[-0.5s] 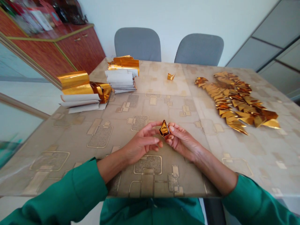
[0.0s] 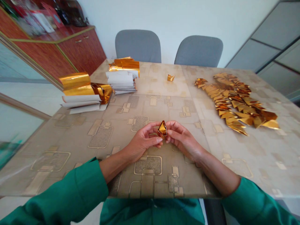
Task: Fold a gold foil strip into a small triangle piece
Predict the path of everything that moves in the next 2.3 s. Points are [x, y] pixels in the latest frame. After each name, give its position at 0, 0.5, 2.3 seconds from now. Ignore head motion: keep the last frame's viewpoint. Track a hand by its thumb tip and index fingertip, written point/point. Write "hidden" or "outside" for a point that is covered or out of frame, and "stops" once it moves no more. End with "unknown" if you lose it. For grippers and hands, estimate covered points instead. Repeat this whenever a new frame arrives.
small folded gold foil piece: [162, 129] [160, 131] [177, 79]
left hand: [163, 139]/[163, 124] [164, 139]/[158, 126] [157, 139]/[162, 138]
right hand: [168, 131]/[167, 127] [167, 132]/[165, 131] [182, 81]/[180, 80]

